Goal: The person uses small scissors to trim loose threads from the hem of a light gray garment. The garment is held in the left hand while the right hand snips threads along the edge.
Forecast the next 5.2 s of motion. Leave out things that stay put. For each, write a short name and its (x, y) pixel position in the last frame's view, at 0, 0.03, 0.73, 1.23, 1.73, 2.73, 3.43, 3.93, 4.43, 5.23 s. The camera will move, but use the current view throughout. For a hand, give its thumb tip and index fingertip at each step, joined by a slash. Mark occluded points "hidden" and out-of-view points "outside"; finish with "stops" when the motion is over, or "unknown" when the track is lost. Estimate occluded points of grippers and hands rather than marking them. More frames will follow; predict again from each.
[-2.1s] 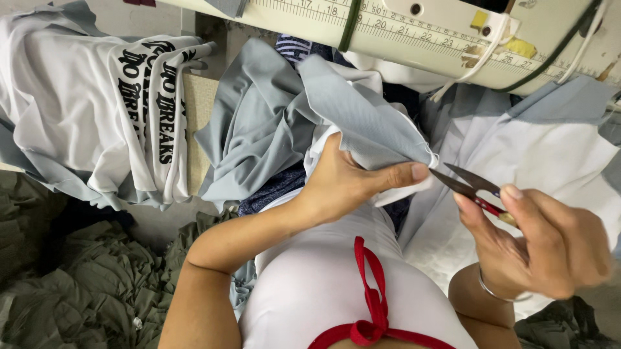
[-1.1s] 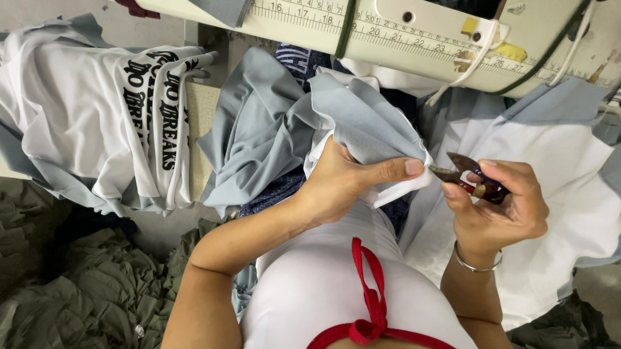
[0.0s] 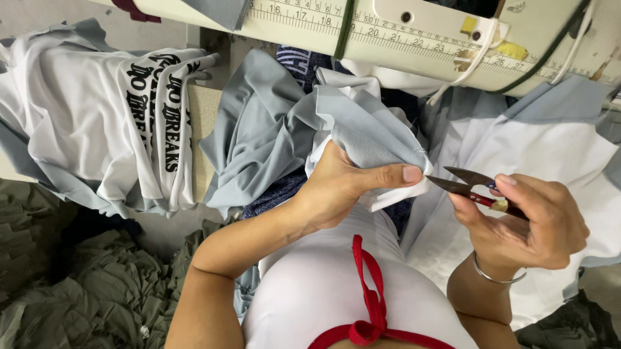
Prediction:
light gray and white garment: (359, 131) (359, 131) (347, 130) (340, 128) (342, 125) (342, 111) (356, 110) (359, 124) (359, 134) (354, 130)
small red-handled thread scissors: (480, 193) (480, 194) (478, 195) (474, 193) (453, 169) (435, 148) (439, 145) (465, 158) (473, 191) (478, 193)
left hand: (416, 173)/(405, 156) (415, 173)/(405, 156) (404, 169)/(397, 168) (400, 167)/(381, 170) (407, 163)/(370, 172) (414, 136)/(389, 111) (439, 129)/(401, 113) (419, 152)/(399, 134) (410, 170)/(404, 149) (410, 176)/(399, 151)
right hand: (451, 195)/(506, 180) (450, 195)/(506, 181) (454, 202)/(508, 188) (450, 199)/(502, 187) (444, 184)/(453, 155) (410, 150)/(453, 137) (418, 142)/(462, 136) (437, 164)/(475, 144) (448, 195)/(499, 179) (450, 197)/(501, 182)

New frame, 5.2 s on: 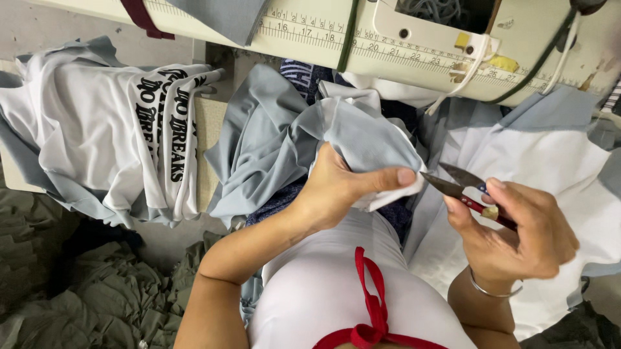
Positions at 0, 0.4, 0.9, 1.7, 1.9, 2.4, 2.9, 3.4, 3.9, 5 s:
small red-handled thread scissors: (473, 195) (469, 196) (474, 204) (430, 180) (486, 142) (475, 194) (477, 194) (479, 195) (475, 193) (471, 182)
left hand: (409, 177)/(399, 155) (411, 174)/(371, 180) (407, 172)/(391, 172) (410, 161)/(392, 168) (424, 179)/(371, 182) (413, 175)/(391, 174) (412, 172)/(400, 164) (416, 173)/(385, 172) (413, 170)/(402, 160) (414, 162)/(406, 157)
right hand: (447, 198)/(493, 184) (449, 198)/(494, 186) (457, 203)/(503, 196) (436, 191)/(426, 171) (500, 158)/(482, 143) (455, 197)/(501, 185) (455, 196)/(503, 186) (457, 197)/(507, 188) (457, 197)/(501, 191) (455, 182)/(497, 175)

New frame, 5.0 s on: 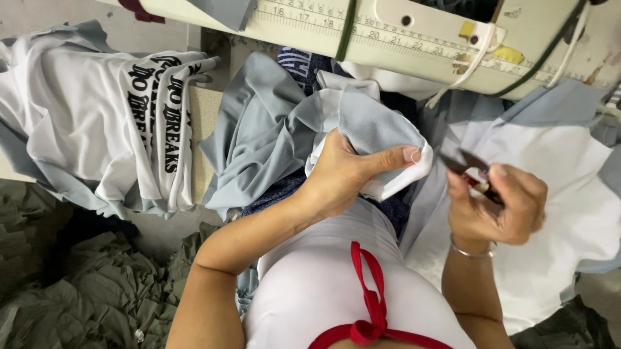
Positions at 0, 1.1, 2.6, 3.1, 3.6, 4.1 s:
small red-handled thread scissors: (474, 175) (471, 184) (469, 180) (469, 180) (468, 179) (456, 170)
left hand: (416, 155)/(408, 149) (417, 164)/(400, 164) (413, 157)/(405, 154) (412, 155)/(408, 153) (409, 152)/(407, 152) (417, 157)/(404, 158)
right hand: (457, 176)/(500, 169) (451, 185)/(501, 181) (451, 187)/(496, 178) (453, 185)/(496, 175) (451, 184)/(495, 173) (441, 179)/(461, 155)

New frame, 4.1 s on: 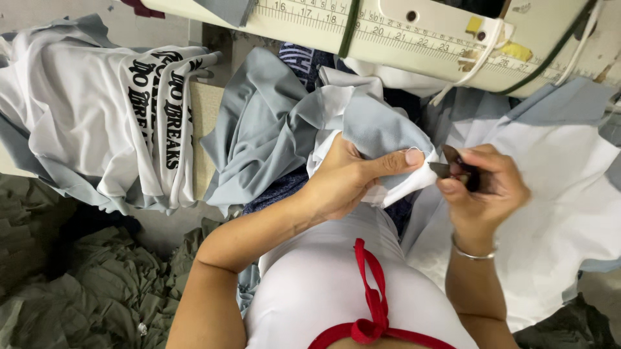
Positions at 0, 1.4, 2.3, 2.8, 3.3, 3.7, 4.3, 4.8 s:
small red-handled thread scissors: (459, 171) (473, 181) (457, 170) (475, 172) (476, 196) (476, 194) (475, 182) (476, 186)
left hand: (421, 159)/(407, 160) (416, 153)/(404, 155) (417, 152)/(401, 154) (417, 147)/(399, 149) (420, 169)/(398, 162) (417, 167)/(393, 164) (419, 160)/(405, 159) (421, 160)/(394, 163)
right hand: (445, 180)/(465, 155) (452, 184)/(501, 177) (440, 175)/(462, 156) (456, 175)/(496, 161) (455, 197)/(505, 193) (454, 193)/(505, 188) (456, 191)/(495, 170) (457, 191)/(501, 179)

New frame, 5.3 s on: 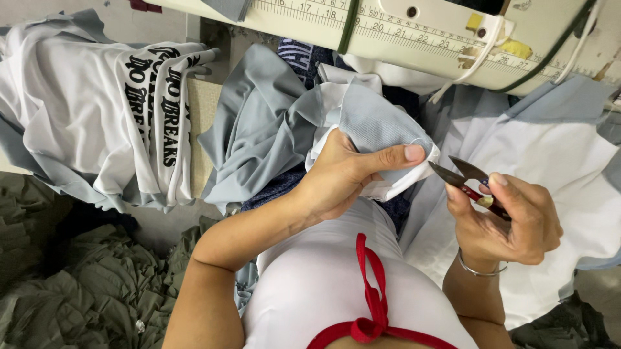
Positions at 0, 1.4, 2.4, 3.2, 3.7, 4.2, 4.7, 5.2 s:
small red-handled thread scissors: (475, 186) (461, 171) (464, 169) (461, 172) (476, 185) stops
left hand: (417, 155)/(412, 148) (420, 152)/(378, 160) (417, 153)/(387, 160) (421, 153)/(364, 161) (424, 159)/(372, 167) (427, 159)/(361, 164) (424, 157)/(377, 166) (421, 159)/(365, 164)
right hand: (452, 187)/(499, 180) (443, 174)/(478, 164) (444, 170)/(481, 161) (446, 178)/(480, 171) (454, 184)/(501, 181) (452, 184)/(500, 182) (451, 194)/(489, 172) (451, 190)/(494, 176)

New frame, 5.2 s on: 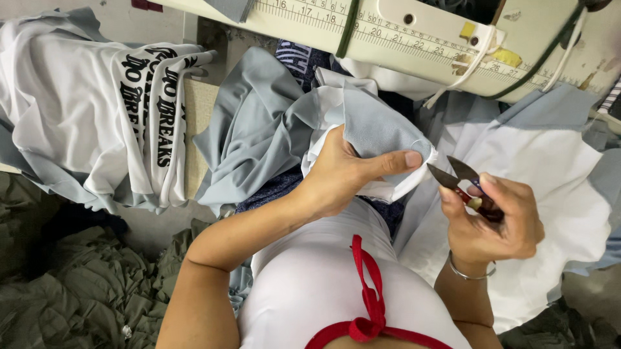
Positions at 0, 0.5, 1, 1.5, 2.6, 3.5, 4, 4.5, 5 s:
small red-handled thread scissors: (469, 188) (469, 189) (467, 186) (439, 168) (469, 179) (468, 190) stops
left hand: (419, 158)/(364, 163) (418, 161)/(362, 163) (417, 156)/(400, 148) (421, 155)/(382, 162) (421, 162)/(384, 163) (422, 164)/(367, 161) (418, 161)/(407, 153) (421, 160)/(389, 159) (418, 161)/(416, 150)
right hand: (446, 192)/(487, 178) (448, 194)/(491, 181) (448, 186)/(487, 184) (436, 184)/(446, 158) (450, 181)/(489, 170) (447, 192)/(492, 182) stops

